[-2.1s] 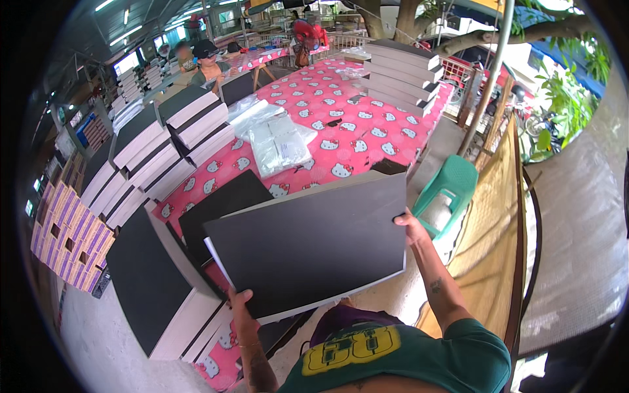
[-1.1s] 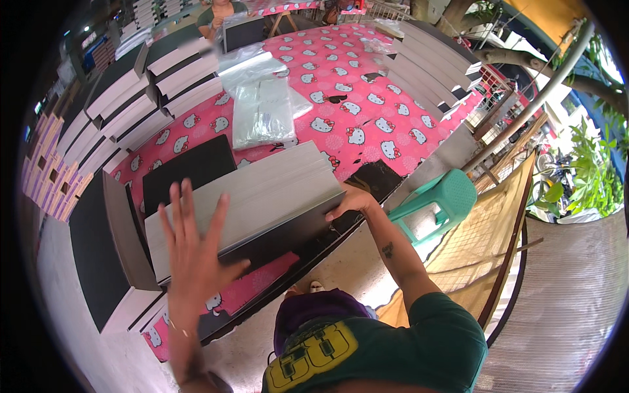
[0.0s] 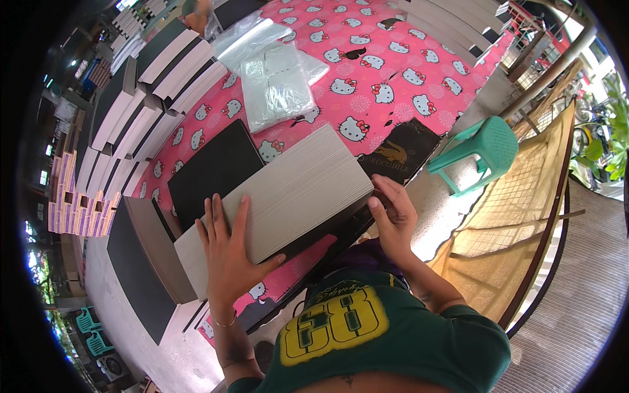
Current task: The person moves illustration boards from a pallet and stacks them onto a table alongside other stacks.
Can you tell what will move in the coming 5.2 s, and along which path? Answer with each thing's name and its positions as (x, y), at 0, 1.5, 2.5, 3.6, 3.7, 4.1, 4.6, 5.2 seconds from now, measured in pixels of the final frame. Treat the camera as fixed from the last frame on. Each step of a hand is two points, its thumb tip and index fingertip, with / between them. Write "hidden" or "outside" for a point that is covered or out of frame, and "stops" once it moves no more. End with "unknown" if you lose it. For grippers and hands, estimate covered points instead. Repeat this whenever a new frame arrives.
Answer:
right hand: (370, 200)/(377, 177) (375, 203)/(374, 175) (370, 196)/(369, 172) (369, 193)/(364, 166) (369, 193)/(365, 166) (371, 189)/(368, 173) (369, 189)/(364, 164) (368, 192)/(359, 158)

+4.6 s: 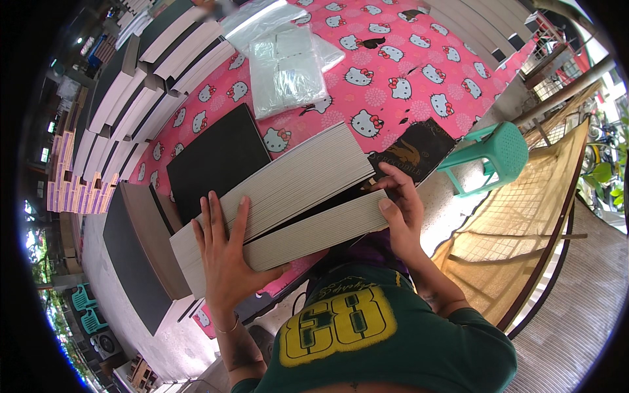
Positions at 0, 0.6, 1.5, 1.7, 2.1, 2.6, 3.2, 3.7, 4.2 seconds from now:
stack of black illustration boards: (280, 195) (279, 194) (275, 188) (269, 192) (271, 188) (280, 187) (287, 188) (296, 196) (292, 197)
stack of black illustration boards: hidden hidden (307, 226) (310, 225) (303, 231) (433, 203) (471, 39) (444, 53) (449, 44)
right hand: (382, 201)/(380, 171) (381, 203)/(375, 164) (375, 207)/(376, 167) (375, 241)/(370, 168) (365, 241)/(365, 178) (481, 236)/(506, 141) (540, 44)/(540, 57) (493, 62)/(489, 79) (495, 82)/(490, 80)

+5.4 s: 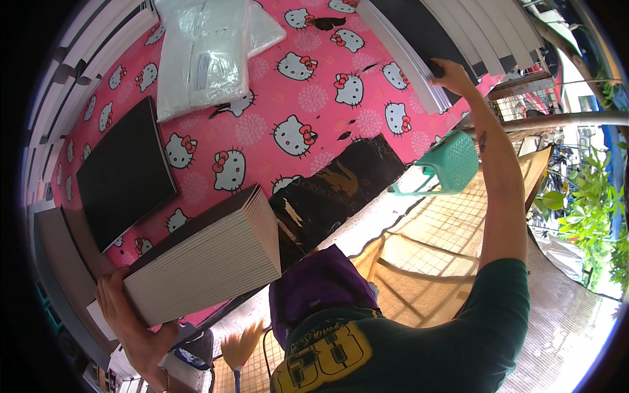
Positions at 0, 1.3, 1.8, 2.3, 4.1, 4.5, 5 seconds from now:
stack of black illustration boards: (201, 265) (206, 268) (205, 266) (205, 266) (178, 277) stops
stack of black illustration boards: (413, 39) (412, 42) (411, 41) (415, 39) (424, 52) stops
left hand: (161, 313)/(124, 270) (161, 315)/(122, 270) (163, 314)/(123, 271) (162, 312)/(124, 270) (171, 301)/(127, 271) stops
right hand: (431, 82)/(432, 58) (434, 73)/(429, 60) (433, 77)/(428, 64) (435, 76)/(427, 69) (285, 262)/(289, 244) (283, 260)/(286, 244) (285, 278)/(291, 261)

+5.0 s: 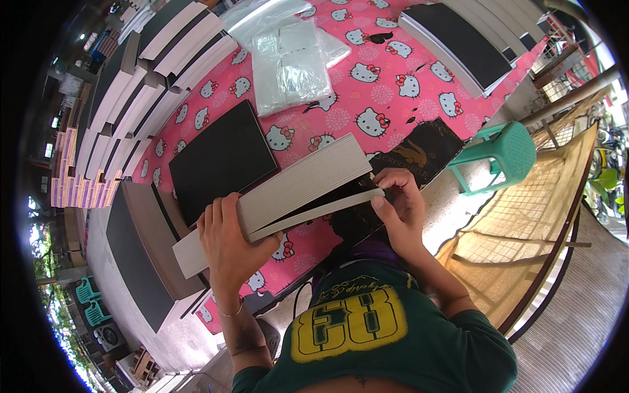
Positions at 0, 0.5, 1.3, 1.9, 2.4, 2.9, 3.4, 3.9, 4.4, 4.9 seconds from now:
stack of black illustration boards: (285, 196) (284, 199) (283, 201) (283, 204) (282, 206) (283, 210) stops
thin bunch of black boards: hidden hidden hidden hidden hidden hidden hidden hidden (296, 171) (263, 152)
left hand: (270, 234)/(238, 196) (272, 243)/(240, 185) (271, 241)/(237, 178) (279, 242)/(236, 179) (270, 241)/(237, 177) (271, 242)/(236, 176) (271, 240)/(235, 176) (272, 241)/(235, 177) (279, 237)/(231, 174) (286, 245)/(244, 198)
right hand: (375, 195)/(380, 177) (371, 195)/(372, 159) (366, 188)/(375, 166) (363, 188)/(366, 152) (362, 184)/(368, 143) (363, 184)/(363, 143) (363, 179)/(366, 156) (363, 182)/(357, 134) (362, 176)/(363, 150) (369, 206)/(351, 147)

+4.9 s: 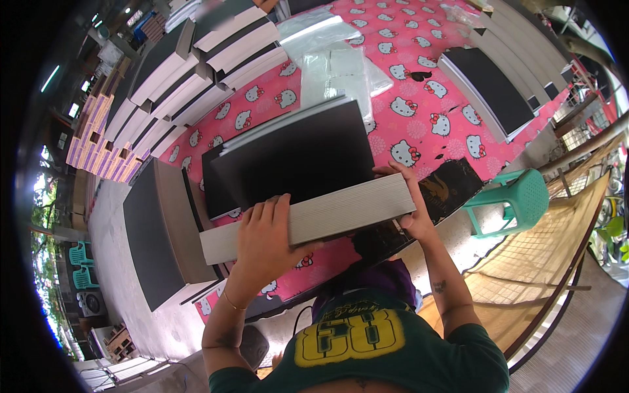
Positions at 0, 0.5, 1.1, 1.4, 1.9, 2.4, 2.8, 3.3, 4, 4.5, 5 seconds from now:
stack of black illustration boards: (313, 218) (389, 159) (500, 42) (483, 61) (486, 74) stops
thick stack of black illustration boards: (162, 234) (162, 234) (162, 234) (162, 234) (162, 234) (162, 234) (162, 234) (168, 249) (235, 267) (325, 224) (329, 227)
left hand: (317, 247)/(288, 196) (326, 221)/(291, 167) (481, 30)/(479, 36) (470, 51)/(469, 57) (470, 61)/(455, 73) (220, 173)/(204, 173) (162, 314)/(166, 316) (165, 306)/(173, 296) (206, 333)/(208, 315) (279, 289)/(269, 275) (262, 315)/(222, 275)
right hand: (402, 221)/(391, 169) (510, 166)/(529, 82) (511, 125)/(522, 123) (501, 129)/(514, 124) (503, 130)/(514, 124) (391, 147)/(390, 128) (183, 172)/(188, 163) (180, 163)/(187, 165) (257, 200)/(257, 182) (422, 230)/(403, 190) (411, 242)/(400, 182)

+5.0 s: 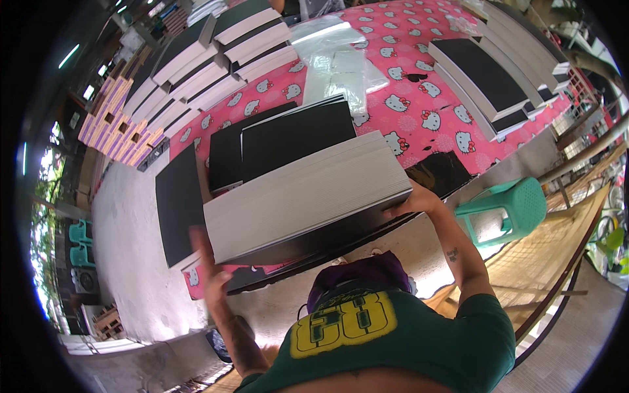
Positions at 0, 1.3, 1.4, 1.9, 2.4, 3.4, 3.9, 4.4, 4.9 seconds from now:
thick stack of black illustration boards: (307, 201) (319, 186) (319, 184) (321, 188) (317, 183) (299, 208) (293, 221) (301, 196) (320, 195)
single white-faced board: hidden hidden hidden hidden (337, 213) (232, 56) (219, 92) (242, 88) (242, 88)
left hand: (236, 277)/(205, 239) (315, 244)/(301, 177) (314, 249)/(300, 178) (305, 236)/(296, 179) (295, 221)/(286, 196) (213, 48)/(211, 41) (230, 77)/(220, 64) (317, 249)/(321, 183) (323, 233)/(308, 176)
right hand: (384, 219)/(376, 164) (385, 210)/(402, 181) (383, 212)/(400, 184) (387, 219)/(405, 199) (387, 224)/(383, 202) (393, 230)/(386, 211) (395, 232)/(387, 214) (383, 214)/(382, 193) (383, 214)/(403, 181)

